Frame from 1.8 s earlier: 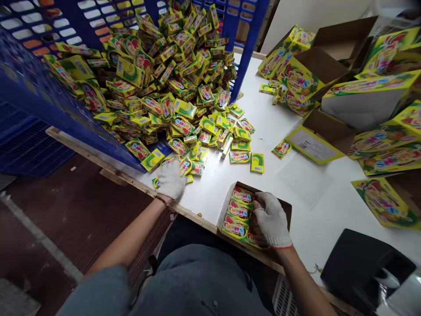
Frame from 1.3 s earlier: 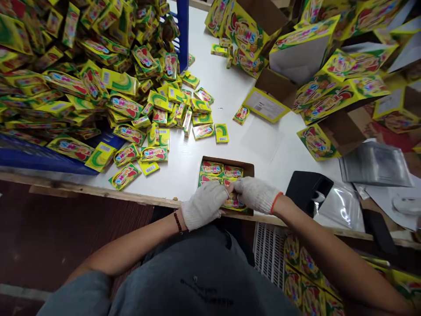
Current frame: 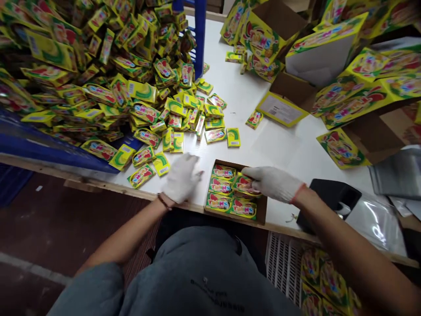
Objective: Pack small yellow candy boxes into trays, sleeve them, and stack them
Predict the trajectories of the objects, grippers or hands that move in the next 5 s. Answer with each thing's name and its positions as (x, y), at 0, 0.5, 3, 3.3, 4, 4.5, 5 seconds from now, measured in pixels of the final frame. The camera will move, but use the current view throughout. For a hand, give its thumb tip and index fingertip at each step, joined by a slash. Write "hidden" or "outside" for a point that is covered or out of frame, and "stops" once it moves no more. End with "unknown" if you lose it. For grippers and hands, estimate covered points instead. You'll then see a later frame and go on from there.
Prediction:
small yellow candy box: (161, 164) (165, 157) hidden hidden hidden hidden hidden
small yellow candy box: (168, 140) (168, 140) (181, 155) (180, 159) hidden hidden hidden
small yellow candy box: (178, 142) (178, 142) (178, 142) (178, 142) (178, 142) (178, 142) (192, 163)
small yellow candy box: (141, 176) (141, 176) (141, 176) (141, 176) (144, 177) (206, 179) (220, 174)
left hand: (200, 175)/(197, 164) (170, 161)/(167, 159) (179, 161)/(176, 155) (182, 164)/(171, 154) (159, 181)/(152, 174) (207, 190)/(197, 171) (195, 171)/(189, 162)
right hand: (246, 185)/(241, 181) (242, 189)/(239, 183) (247, 184)/(241, 178) (244, 189)/(236, 177) (233, 199)/(229, 196) (218, 195)/(216, 186) (223, 180)/(220, 183)

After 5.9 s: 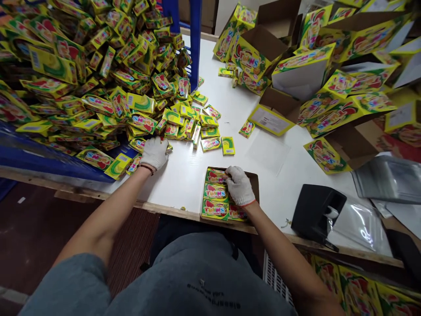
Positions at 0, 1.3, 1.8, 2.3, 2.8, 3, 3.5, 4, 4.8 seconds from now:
small yellow candy box: (164, 146) hidden (240, 195) hidden hidden hidden hidden hidden hidden
small yellow candy box: (139, 145) (139, 145) (162, 144) (229, 174) (249, 179) (247, 190) hidden hidden hidden
small yellow candy box: hidden (178, 159) (178, 159) (178, 159) (178, 159) (175, 156) (224, 164) (231, 177) hidden
left hand: (167, 151)/(169, 146) (208, 176)/(211, 163) (169, 152)/(160, 148) (211, 180)/(214, 164) (211, 174)/(206, 160) (179, 164)/(170, 159) (211, 176)/(204, 155) (238, 181)/(241, 180) (222, 188)/(223, 182)

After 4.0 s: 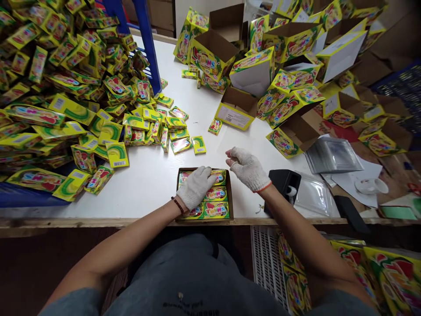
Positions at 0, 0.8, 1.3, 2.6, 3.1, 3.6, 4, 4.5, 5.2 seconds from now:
small yellow candy box: (117, 155) (117, 155) (117, 155) hidden (196, 183) (187, 196) (191, 195) hidden hidden
small yellow candy box: (84, 159) (84, 159) (84, 159) (84, 159) (84, 159) (92, 156) (193, 170) (187, 180) hidden
small yellow candy box: (99, 180) (99, 180) (99, 180) (99, 180) (99, 180) (99, 180) (99, 180) (99, 179) (142, 170)
left hand: (210, 181)/(213, 179) (196, 190)/(197, 183) (198, 194)/(199, 187) unknown
right hand: (228, 161)/(225, 157) (213, 185)/(208, 178) (206, 199)/(205, 181) (189, 210)/(191, 213) (199, 179)/(192, 179) (187, 191)/(187, 188) (202, 175)/(195, 167) (197, 183)/(191, 180) (186, 214)/(189, 188)

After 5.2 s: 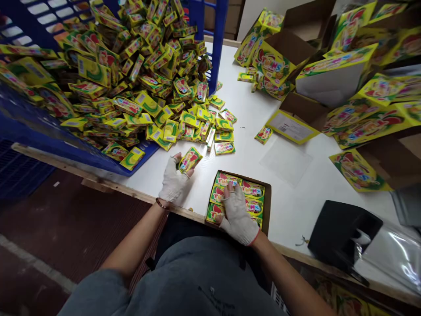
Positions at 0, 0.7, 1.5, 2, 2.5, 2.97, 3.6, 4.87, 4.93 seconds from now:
small yellow candy box: (189, 161) (227, 214) (221, 212) (221, 212) (221, 212) hidden hidden hidden hidden
small yellow candy box: (170, 131) (170, 131) (204, 141) (257, 198) hidden hidden hidden hidden hidden
small yellow candy box: (224, 148) (224, 148) (224, 148) (229, 145) (231, 146) (265, 181) (257, 187) stops
left hand: (191, 170)/(180, 154) (230, 210)/(231, 210) (207, 143)/(207, 141) (229, 154)/(230, 151) (229, 155)/(228, 141) (249, 181)/(253, 163) (252, 205)/(258, 189) (226, 183)/(226, 163) (222, 189)/(218, 166)
right hand: (219, 214)/(230, 189) (248, 215)/(246, 214) (261, 184)/(254, 181) (247, 211)/(249, 190) (235, 208)/(239, 186) (273, 179)/(270, 175) (264, 198)/(260, 186) (262, 221)/(276, 202) (261, 221)/(275, 200)

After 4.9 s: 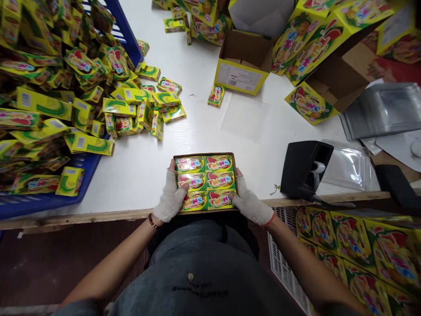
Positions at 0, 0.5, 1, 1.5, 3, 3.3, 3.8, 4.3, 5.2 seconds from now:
cardboard candy tray: (205, 183) (200, 189) stops
small yellow candy box: (157, 126) (154, 127) (197, 169) (191, 203) hidden hidden hidden hidden hidden
small yellow candy box: hidden hidden hidden hidden (170, 152) (189, 158) (187, 167) (184, 169) (184, 167)
small yellow candy box: hidden hidden hidden hidden (116, 138) (116, 138) (116, 138) (116, 138) (100, 134)
left hand: (182, 181)/(168, 158) (156, 130)/(148, 127) (176, 168)/(176, 165) unknown
right hand: (231, 193)/(239, 168) (187, 198)/(181, 179) (188, 174)/(181, 164) (182, 205)/(177, 198) unknown

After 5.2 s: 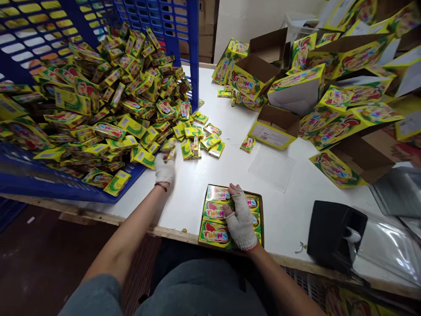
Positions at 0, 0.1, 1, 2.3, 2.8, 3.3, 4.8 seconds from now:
small yellow candy box: (170, 151) (176, 158) (246, 235) (253, 245) (253, 245) (253, 245) hidden
small yellow candy box: hidden hidden (197, 175) (242, 214) (250, 219) (250, 219) hidden
small yellow candy box: (187, 149) (187, 149) (187, 149) (191, 146) (236, 170) (258, 187) (243, 193)
right hand: (227, 204)/(228, 188) (231, 199)/(230, 185) (238, 229)/(238, 228) (233, 214)/(233, 204) (259, 188)/(253, 167) (274, 178)/(272, 164) (277, 167)/(279, 167)

